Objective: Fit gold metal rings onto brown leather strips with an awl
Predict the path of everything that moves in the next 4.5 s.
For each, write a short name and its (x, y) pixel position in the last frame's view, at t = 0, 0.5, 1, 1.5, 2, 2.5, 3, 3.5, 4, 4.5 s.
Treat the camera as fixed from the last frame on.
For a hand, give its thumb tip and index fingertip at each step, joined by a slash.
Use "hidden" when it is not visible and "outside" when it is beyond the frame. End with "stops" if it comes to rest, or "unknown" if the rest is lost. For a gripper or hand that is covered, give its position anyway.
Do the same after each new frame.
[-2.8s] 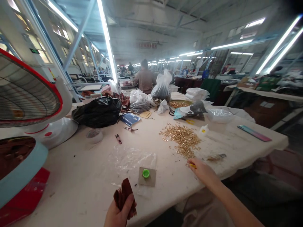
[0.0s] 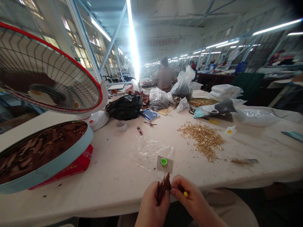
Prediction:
yellow-handled awl: (186, 194) (186, 193) (181, 187) (177, 183) (181, 170) (176, 154) (179, 155) (182, 166) (185, 180) (172, 176)
bunch of brown leather strips: (161, 190) (162, 191) (159, 189) (156, 184) (153, 174) (145, 165) (146, 166) (149, 172) (153, 180) (136, 174)
brown leather strip: (167, 182) (178, 178) (177, 176) (172, 174) (167, 169) (157, 160) (157, 160) (164, 162) (171, 171) (148, 164)
left hand: (167, 190)/(168, 192) (172, 192)/(171, 192) (169, 188)/(165, 193) (166, 182)/(165, 187) (161, 172)/(159, 175) (154, 162)/(151, 167) (155, 163)/(153, 172) (160, 169)/(158, 174) (166, 179)/(162, 180) (141, 174)/(141, 174)
right hand: (170, 189)/(173, 192) (173, 186)/(167, 181) (168, 182)/(167, 187) (165, 177)/(164, 183) (178, 158)/(175, 167) (171, 147)/(170, 156) (179, 147)/(175, 156) (183, 153)/(180, 167) (170, 173)/(173, 185) (162, 171)/(159, 173)

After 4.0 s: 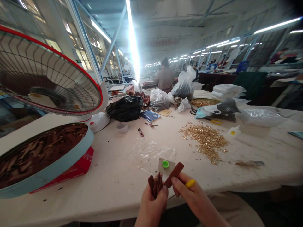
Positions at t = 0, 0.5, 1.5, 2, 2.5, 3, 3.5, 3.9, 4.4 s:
yellow-handled awl: (188, 185) (175, 181) (188, 187) (215, 163) (213, 160) (191, 194) (186, 190) (188, 193) (191, 198)
bunch of brown leather strips: (155, 185) (137, 178) (145, 188) (149, 178) (154, 177) (151, 185) (158, 202) (151, 188) (152, 189)
brown leather strip: (174, 175) (150, 168) (127, 169) stops
brown leather strip: hidden hidden (162, 179) (151, 184) (156, 184) (154, 193) (154, 196) (154, 198) (155, 198)
small gold metal ring: hidden hidden hidden hidden hidden (174, 186) (171, 194) (172, 193) (174, 193)
left hand: (168, 184)/(164, 185) (143, 178)/(143, 177) (157, 187)/(155, 186) (163, 175)/(157, 177) (169, 175)/(165, 180) (168, 184)/(165, 187) (169, 199)/(170, 200) (166, 193)/(165, 195) (167, 191)/(167, 197)
right hand: (173, 178)/(176, 191) (164, 176)/(161, 178) (178, 175)/(180, 186) (213, 162)/(209, 161) (211, 161)/(211, 161) (176, 189)/(180, 193) (173, 188)/(173, 192) (173, 194)/(174, 194) (176, 192)/(176, 199)

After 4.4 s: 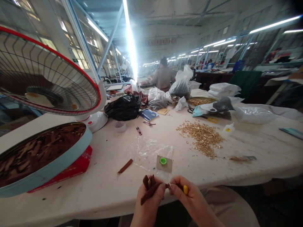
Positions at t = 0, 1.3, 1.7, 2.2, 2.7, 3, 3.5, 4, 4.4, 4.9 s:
yellow-handled awl: (186, 190) (178, 197) (177, 192) (182, 203) (182, 194) (182, 193) (179, 193) (172, 177) (181, 153) (175, 152)
bunch of brown leather strips: (149, 183) (155, 192) (154, 190) (156, 194) (159, 197) (162, 196) (154, 191) (152, 183) (143, 166) (144, 166)
brown leather strip: (152, 192) (160, 186) (160, 181) (163, 179) (167, 178) (177, 181) (176, 184) (167, 175) (154, 160) (155, 160)
left hand: (163, 185)/(163, 190) (163, 186)/(162, 193) (163, 186)/(160, 193) (167, 191)/(165, 196) (165, 191)/(164, 201) (172, 196)/(170, 197) (167, 194)/(162, 197) (163, 184)/(160, 189) (152, 165)/(148, 168) (152, 163)/(149, 169)
right hand: (171, 185)/(171, 192) (166, 190)/(169, 202) (165, 187)/(170, 203) (169, 195)/(171, 204) (169, 190)/(173, 196) (169, 189)/(167, 188) (165, 190)/(165, 194) (163, 174)/(167, 186) (177, 146)/(174, 155) (169, 146)/(169, 155)

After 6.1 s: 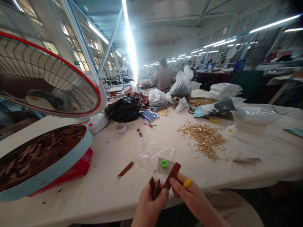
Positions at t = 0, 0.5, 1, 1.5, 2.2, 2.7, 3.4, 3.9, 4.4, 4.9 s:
yellow-handled awl: (186, 185) (169, 187) (165, 182) (166, 200) (214, 161) (211, 164) (190, 197) (186, 203) (186, 199) (187, 211)
bunch of brown leather strips: (155, 188) (147, 187) (112, 171) (143, 181) (152, 182) (156, 176) (152, 185) (153, 190) (155, 187) (154, 191)
brown leather strip: (172, 176) (164, 178) (123, 166) stops
brown leather strip: hidden hidden hidden hidden (157, 182) (161, 177) (158, 187) (160, 192) (159, 190) (158, 184)
small gold metal ring: hidden hidden hidden hidden hidden (202, 161) (174, 195) (172, 196) (170, 193) (170, 198)
left hand: (170, 189)/(165, 192) (158, 188)/(155, 191) (118, 171)/(116, 173) (151, 175)/(151, 169) (163, 178)/(160, 181) (171, 176)/(168, 180) (168, 188)/(164, 191) (167, 192)/(164, 196) (168, 190)/(166, 196) (166, 193)/(164, 195)
right hand: (171, 179)/(175, 193) (153, 187)/(153, 189) (155, 176)/(154, 184) (156, 196)/(159, 201) (212, 161)/(210, 161) (204, 163)/(205, 164) (173, 196)/(179, 201) (171, 195)/(175, 210) (170, 193)/(174, 206) (173, 205)/(174, 209)

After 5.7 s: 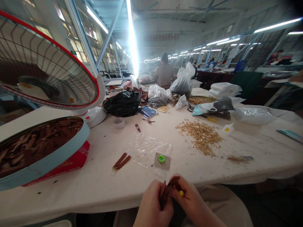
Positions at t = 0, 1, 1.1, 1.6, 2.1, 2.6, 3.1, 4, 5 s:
yellow-handled awl: (181, 193) (173, 181) (172, 176) (178, 149) (172, 150) (184, 158) (197, 172) (165, 178) (185, 195)
bunch of brown leather strips: (163, 194) (154, 181) (152, 178) (143, 163) (141, 163) (148, 167) (148, 177) (107, 165) (141, 186)
brown leather strip: (171, 184) (168, 171) (165, 170) (154, 158) (152, 158) (161, 158) (164, 167) (116, 161) (117, 160)
left hand: (170, 197)/(167, 198) (164, 181)/(161, 185) (162, 178)/(159, 183) (151, 162)/(149, 165) (150, 162)/(146, 167) (158, 165)/(155, 172) (160, 177)/(155, 183) (113, 164)/(111, 168) (150, 177)/(151, 170)
right hand: (168, 189)/(168, 189) (161, 176)/(158, 176) (162, 170)/(162, 178) (174, 142)/(172, 151) (167, 144)/(166, 153) (187, 145)/(183, 158) (193, 158)/(189, 172) (159, 169)/(154, 175) (171, 189)/(175, 200)

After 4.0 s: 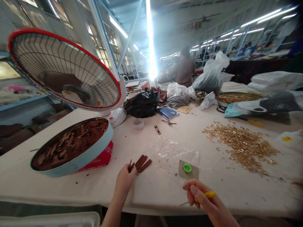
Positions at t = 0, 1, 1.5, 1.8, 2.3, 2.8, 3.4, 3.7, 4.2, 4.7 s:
yellow-handled awl: (201, 198) outside (265, 174) (257, 166) (249, 218) outside (231, 223) (226, 226) (219, 223) outside
bunch of brown leather strips: (131, 167) (172, 204) (178, 199) (181, 196) (186, 191) (180, 196) (185, 203) (188, 203) (183, 201) (186, 206)
brown leather strip: hidden (202, 201) (198, 195) (195, 192) (191, 186) (184, 193) (185, 195) (185, 193) (183, 194) (185, 200)
small gold metal ring: hidden hidden hidden hidden (218, 194) (212, 220) (208, 212) (205, 206) (200, 204) (201, 209)
left hand: (136, 166)/(134, 171) (182, 195)/(182, 186) unknown
right hand: (193, 186)/(184, 190) (212, 216)/outside (260, 174)/(253, 172) (258, 168)/(254, 167) (223, 198)/(218, 201) (213, 222)/(219, 226) (209, 213)/(212, 220) (208, 210)/(207, 217) (203, 209)/(206, 221) (203, 211)/(208, 225)

